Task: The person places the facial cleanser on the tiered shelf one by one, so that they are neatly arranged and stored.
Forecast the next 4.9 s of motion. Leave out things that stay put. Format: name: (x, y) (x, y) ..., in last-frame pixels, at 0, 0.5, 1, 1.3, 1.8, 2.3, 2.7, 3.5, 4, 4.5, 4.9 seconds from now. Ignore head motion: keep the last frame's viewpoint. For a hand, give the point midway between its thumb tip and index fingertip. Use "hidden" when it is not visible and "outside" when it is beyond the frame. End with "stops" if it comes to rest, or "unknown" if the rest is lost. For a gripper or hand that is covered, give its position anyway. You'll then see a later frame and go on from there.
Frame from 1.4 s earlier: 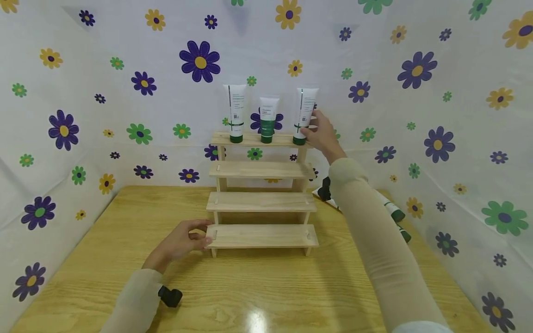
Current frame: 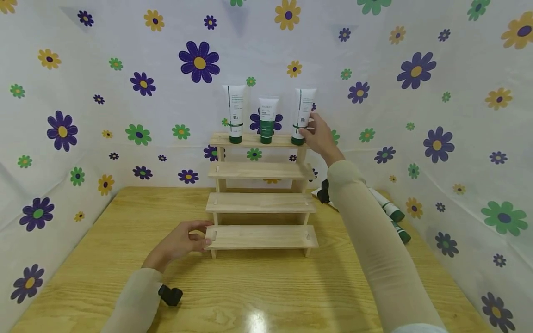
right hand: (302, 123) (304, 127) (324, 134) (333, 147) (341, 164) (348, 177) (351, 193) (362, 220) (362, 226) (362, 226) (364, 222)

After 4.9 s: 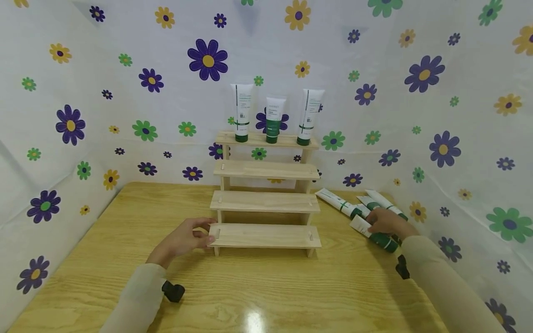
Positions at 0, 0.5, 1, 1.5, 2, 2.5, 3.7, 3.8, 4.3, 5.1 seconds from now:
short white and green cleanser tube: (374, 234) (366, 224) (356, 202) (347, 189) (336, 174) (325, 169) (288, 157) (285, 156) (269, 154) (256, 152)
right hand: (367, 224) (363, 215) (355, 194) (347, 179) (338, 166) (329, 161) (294, 149) (291, 149) (275, 147) (263, 145)

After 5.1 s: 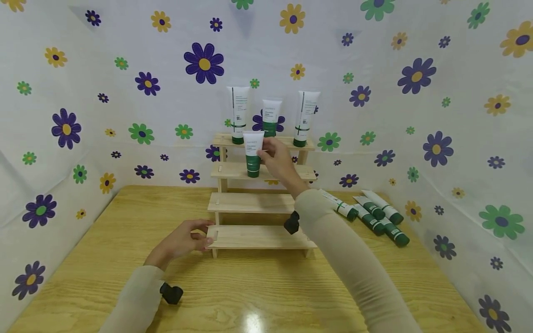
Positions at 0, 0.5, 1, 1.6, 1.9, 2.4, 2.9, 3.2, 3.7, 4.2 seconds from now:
right hand: (260, 147) (258, 148) (257, 147) (260, 151) (279, 155) (323, 168) (348, 188) (356, 201) (366, 213) (366, 219)

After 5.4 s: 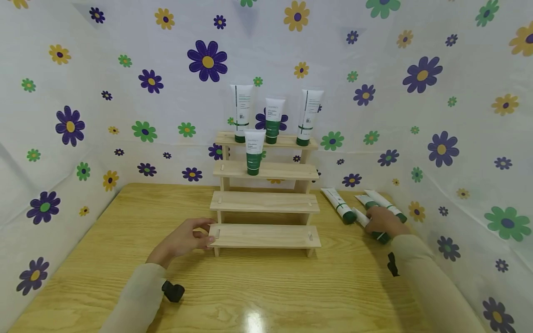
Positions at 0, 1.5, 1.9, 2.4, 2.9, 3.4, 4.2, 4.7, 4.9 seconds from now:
short white and green cleanser tube: (371, 226) (357, 192) (350, 185) (342, 179) (336, 175) (327, 165) (310, 160) (305, 157) (302, 156)
right hand: (367, 225) (353, 189) (347, 181) (338, 177) (333, 171) (325, 163) (311, 156) (306, 153) (304, 154)

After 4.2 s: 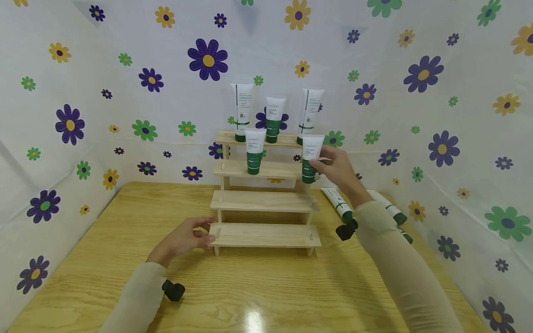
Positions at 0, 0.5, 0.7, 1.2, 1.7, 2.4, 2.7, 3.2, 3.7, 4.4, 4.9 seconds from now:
short white and green cleanser tube: (311, 159) (305, 156) (302, 155) (296, 154) (292, 153) stops
right hand: (312, 156) (307, 153) (304, 153) (297, 151) (293, 150) (293, 149) (298, 152) (331, 164) (344, 191) (344, 202) (339, 204)

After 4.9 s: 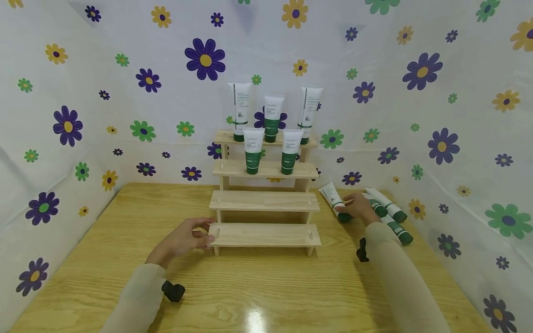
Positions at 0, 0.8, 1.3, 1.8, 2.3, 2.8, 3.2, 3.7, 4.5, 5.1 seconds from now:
tall white cleanser tube with green cap: (335, 202) (334, 201) (333, 202) (334, 194) (336, 184) (340, 174) (338, 168) (328, 161) (301, 161) (273, 171)
right hand: (339, 203) (337, 205) (337, 205) (338, 201) (339, 190) (340, 181) (338, 175) (328, 169) (302, 170) (276, 179)

